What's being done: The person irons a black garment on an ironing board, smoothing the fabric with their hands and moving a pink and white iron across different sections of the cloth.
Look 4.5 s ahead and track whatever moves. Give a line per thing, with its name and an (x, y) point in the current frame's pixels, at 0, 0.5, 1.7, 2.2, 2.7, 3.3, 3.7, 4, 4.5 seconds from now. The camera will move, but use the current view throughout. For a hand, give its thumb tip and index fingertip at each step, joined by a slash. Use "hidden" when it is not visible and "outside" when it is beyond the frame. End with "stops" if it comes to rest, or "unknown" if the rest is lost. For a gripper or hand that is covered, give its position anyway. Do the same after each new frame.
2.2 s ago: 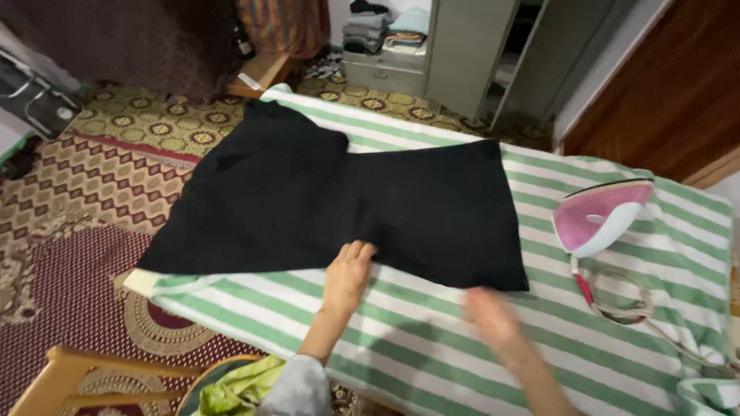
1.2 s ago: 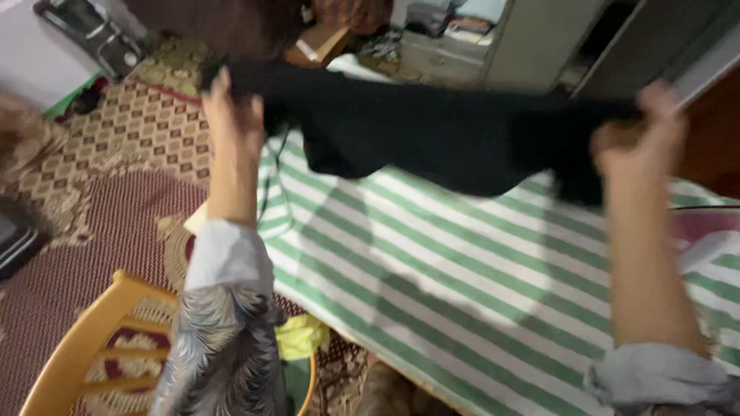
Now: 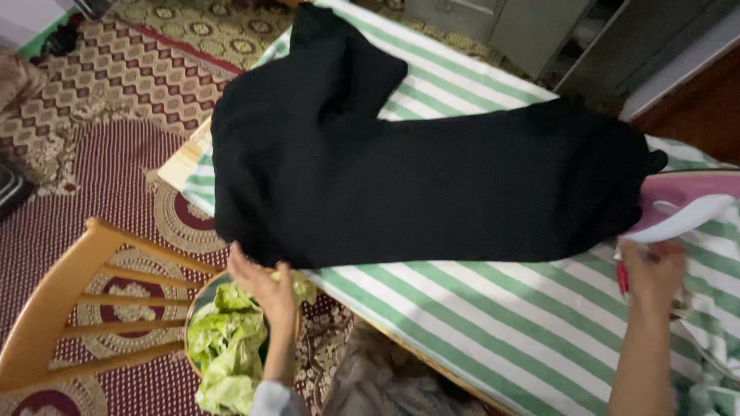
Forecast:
black garment: (399, 185) (402, 174) (344, 148) (356, 152) (356, 143) stops
pink and white iron: (682, 206) (611, 148) (288, 226) (301, 225) (433, 221) (384, 218) (423, 148) (452, 132) (455, 190)
left hand: (279, 266)/(230, 247) (265, 254)/(248, 252) (220, 237)/(203, 232) (232, 234)/(211, 230) (301, 207)/(280, 184) (322, 208)/(297, 188) (329, 214)/(303, 196) (333, 212)/(306, 194) (397, 229)/(375, 200)
right hand: (623, 242)/(661, 240) (587, 172)/(609, 159) (301, 227)/(311, 212) (315, 226)/(325, 211) (446, 222)/(459, 206) (397, 222)/(404, 207) (431, 143)/(447, 135) (458, 125)/(471, 119) (464, 187)/(481, 176)

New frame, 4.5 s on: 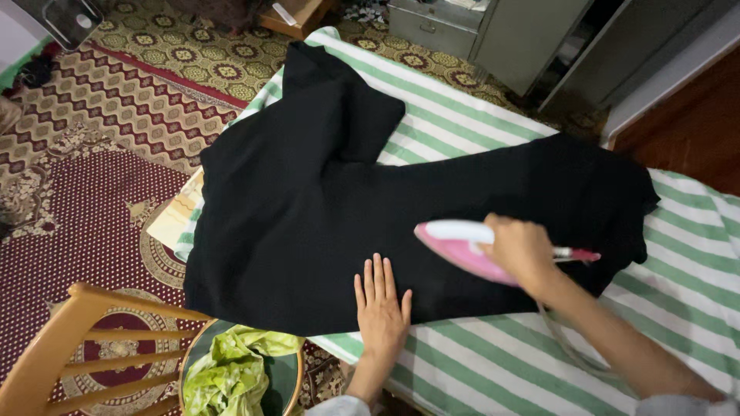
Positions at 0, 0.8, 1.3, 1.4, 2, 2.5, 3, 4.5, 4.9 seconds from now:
black garment: (376, 214) (376, 214) (350, 178) (344, 176) (356, 198) (369, 211) (367, 218) (381, 218) (388, 212)
pink and white iron: (468, 248) (408, 236) (337, 222) (317, 226) (289, 255) (352, 275) (273, 309) outside (726, 320)
left hand: (409, 290)/(383, 260) (300, 253)/(280, 233) (232, 229)/(230, 230) (229, 232)/(233, 226) (214, 245)/(196, 244) (212, 256)/(212, 256) (208, 272)/(212, 265) (300, 313)/(308, 305) (372, 285)/(382, 287)
right hand: (476, 243)/(493, 231) (419, 228)/(426, 211) (349, 205)/(359, 198) (331, 208)/(343, 203) (310, 242)/(322, 233) (370, 262)/(386, 253) (303, 296)/(314, 281) outside (671, 335)/(701, 319)

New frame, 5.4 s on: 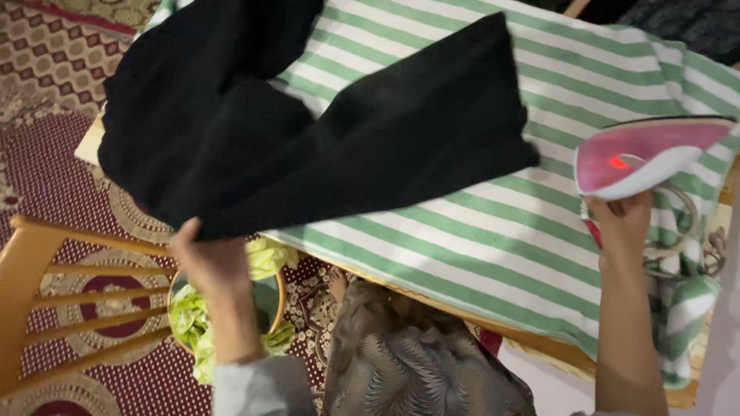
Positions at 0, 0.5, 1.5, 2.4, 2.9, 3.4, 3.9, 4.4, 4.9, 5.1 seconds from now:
black garment: (289, 150) (218, 253) (221, 130) (262, 143) (191, 128) (316, 67) (336, 87) (339, 80) (349, 92) (349, 88)
pink and white iron: (642, 156) (660, 171) stops
left hand: (193, 223)/(195, 185) outside (223, 231)/(236, 223) (139, 209)/(159, 186) outside (143, 81)/(159, 87) (224, 111)/(235, 116) (207, 105)/(227, 103) (203, 113)/(218, 111) (200, 112)/(213, 115)
right hand: (592, 202)/(628, 178) (370, 190)/(368, 178) (255, 142)/(268, 136) (400, 105)/(386, 74) (481, 125)/(536, 114) (567, 105)/(590, 97) (416, 135)/(401, 144) (530, 159)/(531, 158) (555, 188)/(571, 188) (552, 187)/(566, 188)

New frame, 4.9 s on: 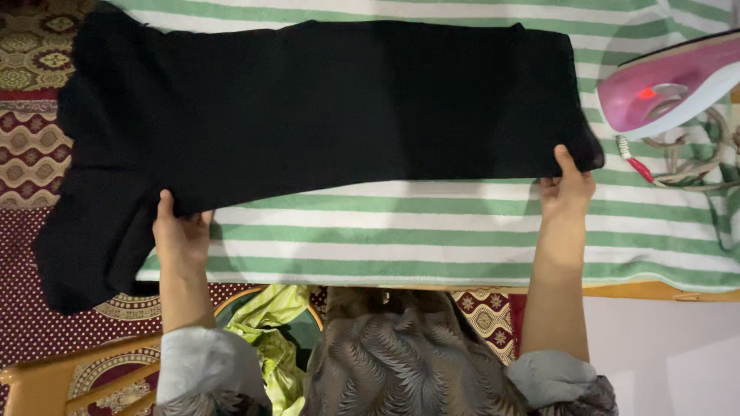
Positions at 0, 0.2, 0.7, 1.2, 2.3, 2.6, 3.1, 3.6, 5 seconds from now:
black garment: (312, 116) (310, 111) (316, 112) (310, 142) (323, 128) (303, 120) (307, 113) (291, 117) (291, 117)
left hand: (164, 194)/(179, 183) (161, 193)/(175, 189) (177, 209)/(170, 218) (153, 214)/(144, 226) (162, 70)/(153, 50) (144, 58)/(135, 47) (146, 68)/(133, 55) (191, 103)/(167, 64) (332, 214)/(335, 181)
right hand: (557, 148)/(571, 142) (554, 149)/(566, 143) (564, 164)/(574, 162) (562, 158)/(580, 166) (529, 46)/(538, 24) (520, 26)/(521, 19) (531, 1)/outside (496, 34)/(497, 13) (607, 131)/(654, 112)

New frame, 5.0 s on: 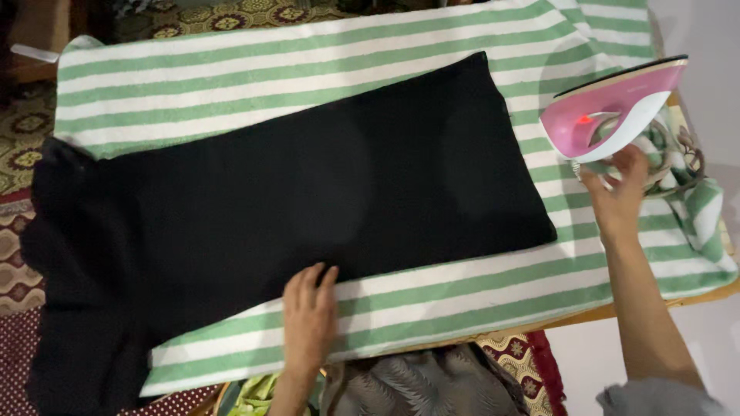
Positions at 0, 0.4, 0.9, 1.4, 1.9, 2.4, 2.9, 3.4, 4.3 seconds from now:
black garment: (277, 202) (277, 202) (277, 202) (277, 202) (277, 202) (277, 202) (260, 240) (265, 228) (241, 253)
pink and white iron: (607, 113) (532, 143) (457, 204) (454, 123) (463, 109) (475, 228) (429, 271) (320, 280) (387, 263)
left hand: (329, 299)/(328, 266) (416, 296)/(417, 264) (469, 285)/(467, 253) (478, 287)/(480, 256) (478, 286)/(479, 256) (455, 291)/(454, 270) (213, 344)/(198, 339) (143, 345)/(158, 356) (255, 350)/(223, 339)
right hand: (582, 173)/(621, 151) (550, 172)/(562, 148) (477, 199)/(499, 183) (477, 109)/(497, 92) (480, 98)/(494, 85) (504, 228)/(513, 209) (444, 280)/(454, 259) (311, 293)/(315, 274) (393, 274)/(400, 250)

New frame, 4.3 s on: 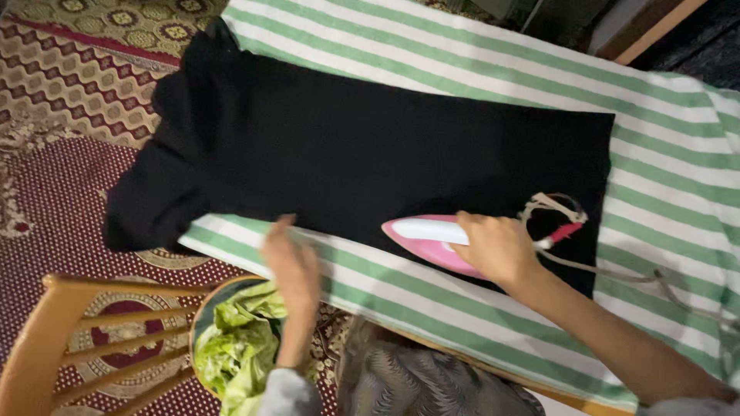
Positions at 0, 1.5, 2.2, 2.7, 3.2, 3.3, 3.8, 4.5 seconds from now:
pink and white iron: (437, 242) (419, 195) (570, 202) (365, 203) (357, 135) (369, 119) (384, 109) (392, 186)
left hand: (304, 246)/(287, 222) (367, 248)/(358, 226) (471, 270)/(467, 230) (320, 225)/(282, 207) (326, 222)/(287, 204) (326, 221)/(287, 204) (326, 221)/(288, 205) (317, 227)/(282, 210)
right hand: (448, 243)/(464, 226) (429, 191)/(445, 181) (579, 202)/(601, 196) (371, 193)/(382, 183) (365, 123)/(377, 107) (377, 103)/(389, 89) (386, 96)/(397, 83) (401, 177)/(417, 162)

